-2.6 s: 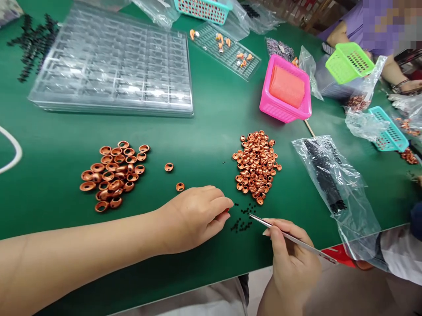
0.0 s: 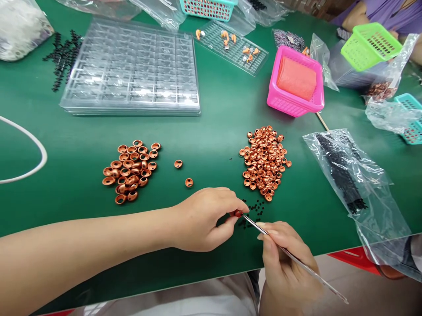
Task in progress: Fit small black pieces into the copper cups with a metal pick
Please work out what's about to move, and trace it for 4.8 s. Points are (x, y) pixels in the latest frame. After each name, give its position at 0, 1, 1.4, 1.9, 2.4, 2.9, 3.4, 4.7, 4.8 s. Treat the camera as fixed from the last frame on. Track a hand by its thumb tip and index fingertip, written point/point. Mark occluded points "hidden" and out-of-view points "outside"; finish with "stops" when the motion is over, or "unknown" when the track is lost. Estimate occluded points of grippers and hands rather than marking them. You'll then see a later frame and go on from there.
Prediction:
metal pick: (294, 258) (284, 264) (282, 264) (280, 266) (280, 265) (282, 264) (284, 263) hidden hidden
right hand: (265, 239)/(270, 236) (257, 238)/(260, 236) stops

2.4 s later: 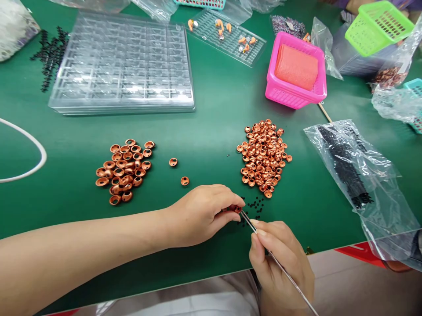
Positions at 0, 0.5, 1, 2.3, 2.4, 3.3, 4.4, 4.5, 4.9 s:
metal pick: (280, 264) (282, 263) (284, 262) hidden hidden (296, 262) (287, 256) (302, 258) (307, 249)
copper cup: (237, 209) (237, 209) (237, 209) (240, 212) (241, 212) (241, 212) (234, 209) (228, 203) (192, 185)
left hand: (241, 213)/(245, 210) (240, 214)/(244, 211) (237, 211)/(244, 212) (240, 216)/(249, 213) (240, 216)/(250, 213) (239, 218)/(250, 215) (235, 211)/(242, 213) (228, 207)/(235, 206) (191, 185)/(201, 178)

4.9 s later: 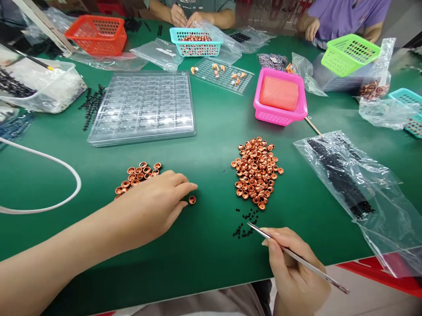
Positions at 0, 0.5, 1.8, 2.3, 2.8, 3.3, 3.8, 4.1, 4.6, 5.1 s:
metal pick: (297, 258) (294, 257) (285, 251) (285, 253) (284, 253) (284, 253) (283, 253) (282, 253) (290, 256) (291, 262)
copper cup: hidden hidden (231, 214) (232, 214) (232, 215) (232, 215) (232, 215) (232, 214) (233, 216) (234, 224)
left hand: (189, 199)/(199, 192) (239, 196)/(238, 197) (231, 219)/(239, 215) (232, 219)/(238, 217) (232, 220)/(237, 218) (232, 219)/(237, 218) (231, 219)/(238, 218) (231, 219)/(238, 217) (231, 221)/(238, 217) (236, 233)/(235, 225)
right hand: (270, 243)/(273, 239) (267, 243)/(269, 238) (263, 241)/(261, 238) (263, 242)/(261, 238) (261, 242)/(259, 238) (262, 242)/(260, 238) (261, 242)/(259, 238) (261, 243)/(259, 239) (266, 242)/(266, 239) (268, 247)/(272, 245)

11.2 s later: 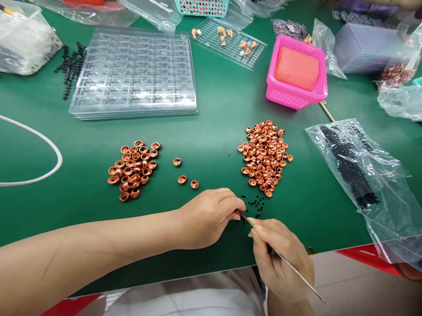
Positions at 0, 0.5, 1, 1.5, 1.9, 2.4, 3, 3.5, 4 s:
metal pick: (282, 257) (308, 251) (316, 249) (312, 248) (313, 248) (298, 239) (298, 241) stops
copper cup: (238, 212) (242, 210) hidden hidden hidden (194, 188) stops
copper cup: hidden hidden hidden (252, 182) (248, 183) (238, 206) stops
right hand: (259, 233)/(255, 230) (278, 234)/(285, 234) (287, 235)/(293, 234) (285, 232)/(292, 232) (286, 232)/(293, 233) (275, 228)/(277, 226) (273, 230)/(274, 229) stops

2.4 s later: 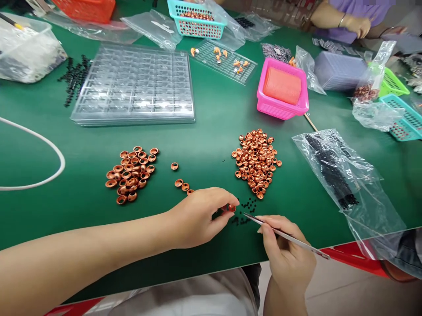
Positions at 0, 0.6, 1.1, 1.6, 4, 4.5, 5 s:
metal pick: (286, 236) (286, 238) (285, 238) (286, 240) (272, 247) stops
right hand: (266, 227)/(267, 226) (264, 229)/(265, 228) (263, 230)/(264, 228) (263, 230)/(264, 228) (331, 246)/(331, 234) (332, 245)/(341, 237) (260, 224)/(253, 224)

